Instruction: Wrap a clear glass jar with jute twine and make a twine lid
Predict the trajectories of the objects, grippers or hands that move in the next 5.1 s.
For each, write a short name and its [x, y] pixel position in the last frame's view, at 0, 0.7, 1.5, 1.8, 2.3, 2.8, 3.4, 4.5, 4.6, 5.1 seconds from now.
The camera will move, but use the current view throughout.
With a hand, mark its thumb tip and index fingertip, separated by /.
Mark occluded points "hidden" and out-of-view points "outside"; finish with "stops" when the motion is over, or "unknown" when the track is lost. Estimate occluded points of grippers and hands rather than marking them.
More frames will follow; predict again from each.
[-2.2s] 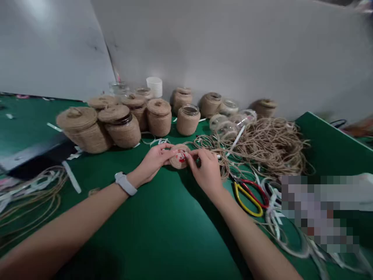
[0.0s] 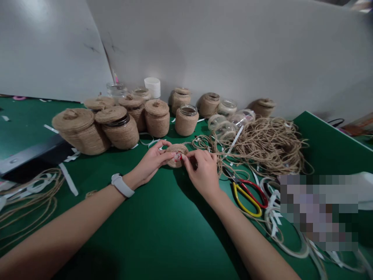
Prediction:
twine-covered jar lid: [177, 156] [178, 163] [179, 162] [179, 163] [170, 149] [167, 149] [168, 150] [176, 154] [176, 154] [175, 160]
jute twine strand: [186, 156] [185, 155] [185, 157] [185, 156] [188, 153] [218, 139] [188, 149] [212, 164] stops
left hand: [179, 154]/[172, 147] [183, 160]/[177, 158] [182, 160]/[178, 155] [183, 159]/[177, 156] [169, 145]/[164, 144] [167, 145]/[163, 144] [168, 147]/[164, 145] [177, 153]/[174, 147] [177, 153]/[174, 149] [179, 153]/[176, 150]
right hand: [185, 156]/[187, 160] [185, 156]/[186, 160] [183, 158]/[186, 162] [183, 158]/[185, 161] [188, 156]/[197, 159] [272, 125]/[270, 134] [186, 151]/[188, 139] [183, 153]/[180, 153] stops

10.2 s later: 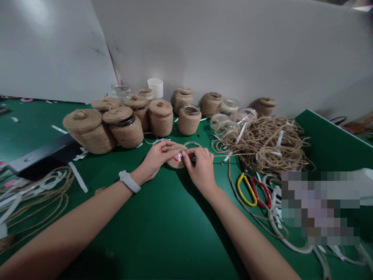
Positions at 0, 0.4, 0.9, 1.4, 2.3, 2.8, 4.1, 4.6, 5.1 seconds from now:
left hand: [181, 152]/[177, 145] [183, 154]/[175, 148] [181, 151]/[178, 145] [186, 156]/[187, 151] [184, 154]/[185, 155] [183, 152]/[184, 150] [183, 152]/[183, 152] [179, 148]/[179, 147] [181, 149]/[181, 147]
right hand: [184, 153]/[185, 156] [184, 154]/[184, 157] [188, 151]/[188, 153] [191, 151]/[189, 152] [185, 155]/[185, 157] stops

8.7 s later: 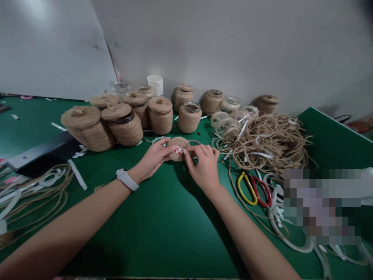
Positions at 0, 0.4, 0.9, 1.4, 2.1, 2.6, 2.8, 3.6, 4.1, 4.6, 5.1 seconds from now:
twine-covered jar lid: [178, 149] [180, 150] [179, 155] [179, 153] [178, 156] [176, 152] [177, 149] [179, 151] [180, 153] [178, 157] [181, 156]
left hand: [179, 146]/[176, 144] [182, 149]/[184, 144] [182, 152]/[178, 148] [181, 150]/[176, 146] [183, 152]/[176, 150] [179, 147]/[176, 144] [178, 146]/[174, 143] [182, 151]/[177, 144] [181, 149]/[176, 147] [180, 145]/[179, 151] [183, 155]/[181, 154]

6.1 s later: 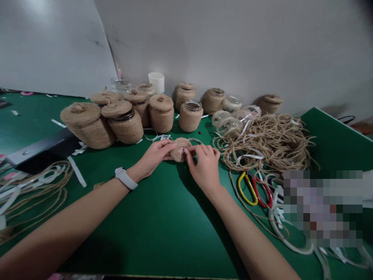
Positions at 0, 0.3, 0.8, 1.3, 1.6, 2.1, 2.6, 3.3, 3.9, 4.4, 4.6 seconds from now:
left hand: [179, 144]/[179, 148] [179, 144]/[178, 149] [183, 154]/[178, 151] [181, 147]/[178, 149] [184, 152]/[178, 151] [180, 146]/[175, 144] [181, 148]/[176, 147] [181, 150]/[176, 155] [183, 150]/[180, 148] [180, 149]/[178, 147] [180, 148]/[178, 145]

